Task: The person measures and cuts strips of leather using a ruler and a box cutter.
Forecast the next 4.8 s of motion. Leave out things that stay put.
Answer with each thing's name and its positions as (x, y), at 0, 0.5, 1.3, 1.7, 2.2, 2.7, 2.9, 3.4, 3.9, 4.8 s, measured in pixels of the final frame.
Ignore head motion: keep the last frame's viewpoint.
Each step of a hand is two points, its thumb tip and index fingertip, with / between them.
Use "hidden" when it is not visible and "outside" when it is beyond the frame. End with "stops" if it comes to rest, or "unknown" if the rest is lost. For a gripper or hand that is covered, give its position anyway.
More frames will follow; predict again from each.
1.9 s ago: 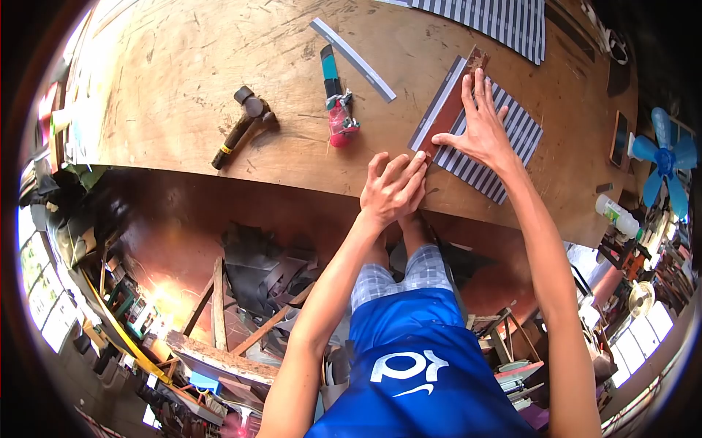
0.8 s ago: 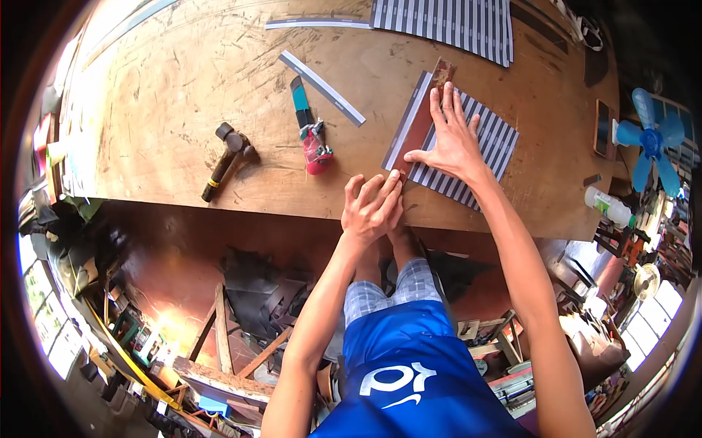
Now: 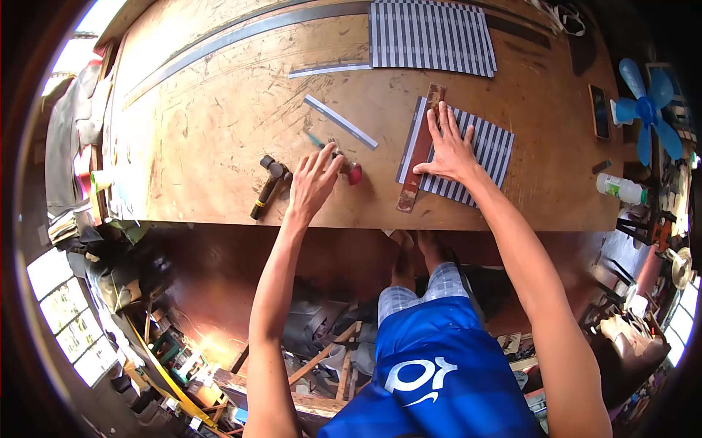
box cutter with teal body and red wrapped handle: (335, 159) (334, 179) (327, 178) (321, 198) (346, 172) (392, 101) (396, 100) (398, 99) (408, 92) (408, 96)
left hand: (328, 170)/(340, 156) (330, 186)/(339, 169) (341, 176)/(333, 171) (345, 184)/(327, 179) (374, 159)/(372, 158) (422, 96)/(414, 99) (424, 96)/(415, 98) (425, 96)/(414, 97) (431, 93)/(417, 96) (428, 102)/(415, 101)

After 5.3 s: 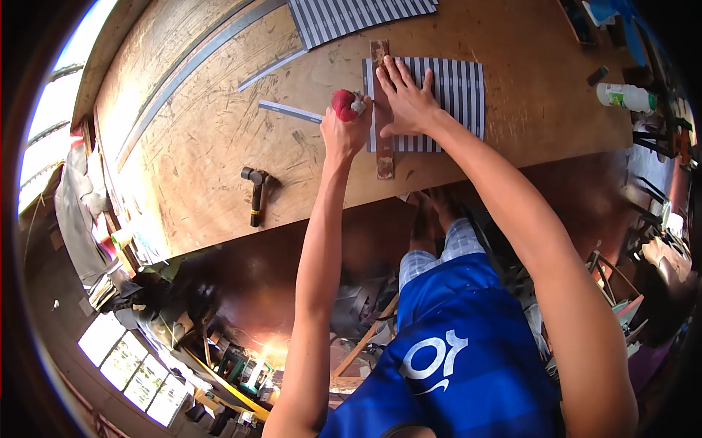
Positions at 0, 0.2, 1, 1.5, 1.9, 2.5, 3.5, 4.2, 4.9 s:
box cutter with teal body and red wrapped handle: (353, 106) (353, 123) (337, 177) (324, 154) (362, 153) (321, 167) (311, 165) stops
narrow gray and white leather strip: hidden hidden (370, 106) (370, 106) (339, 95) (318, 105) stops
left hand: (369, 98)/(362, 103) (369, 112)/(360, 118) (358, 156)/(357, 153) (341, 155)/(345, 142) (339, 160)/(351, 131) (304, 169)/(310, 140) (395, 174)/(383, 156) (405, 178)/(400, 159) (399, 178)/(396, 159)

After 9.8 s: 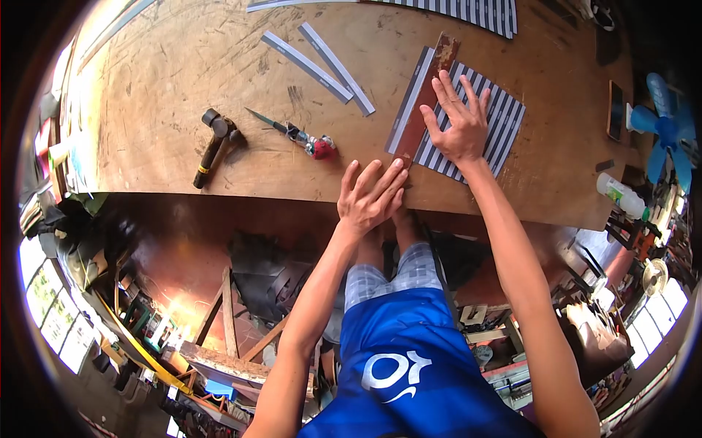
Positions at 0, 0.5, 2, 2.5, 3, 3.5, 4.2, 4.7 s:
box cutter with teal body and red wrapped handle: (296, 135) (296, 135) (296, 135) (308, 152) (269, 138) (325, 96) (396, 45) (400, 47)
left hand: (397, 187)/(404, 171) (397, 187)/(405, 171) (316, 177)/(322, 154) (312, 153)/(306, 133) (294, 123)/(287, 114) (363, 82)/(366, 75) (429, 45)/(423, 44) (433, 48)/(425, 46)
right hand: (424, 109)/(432, 81) (423, 110)/(434, 80) (409, 152)/(441, 72) stops

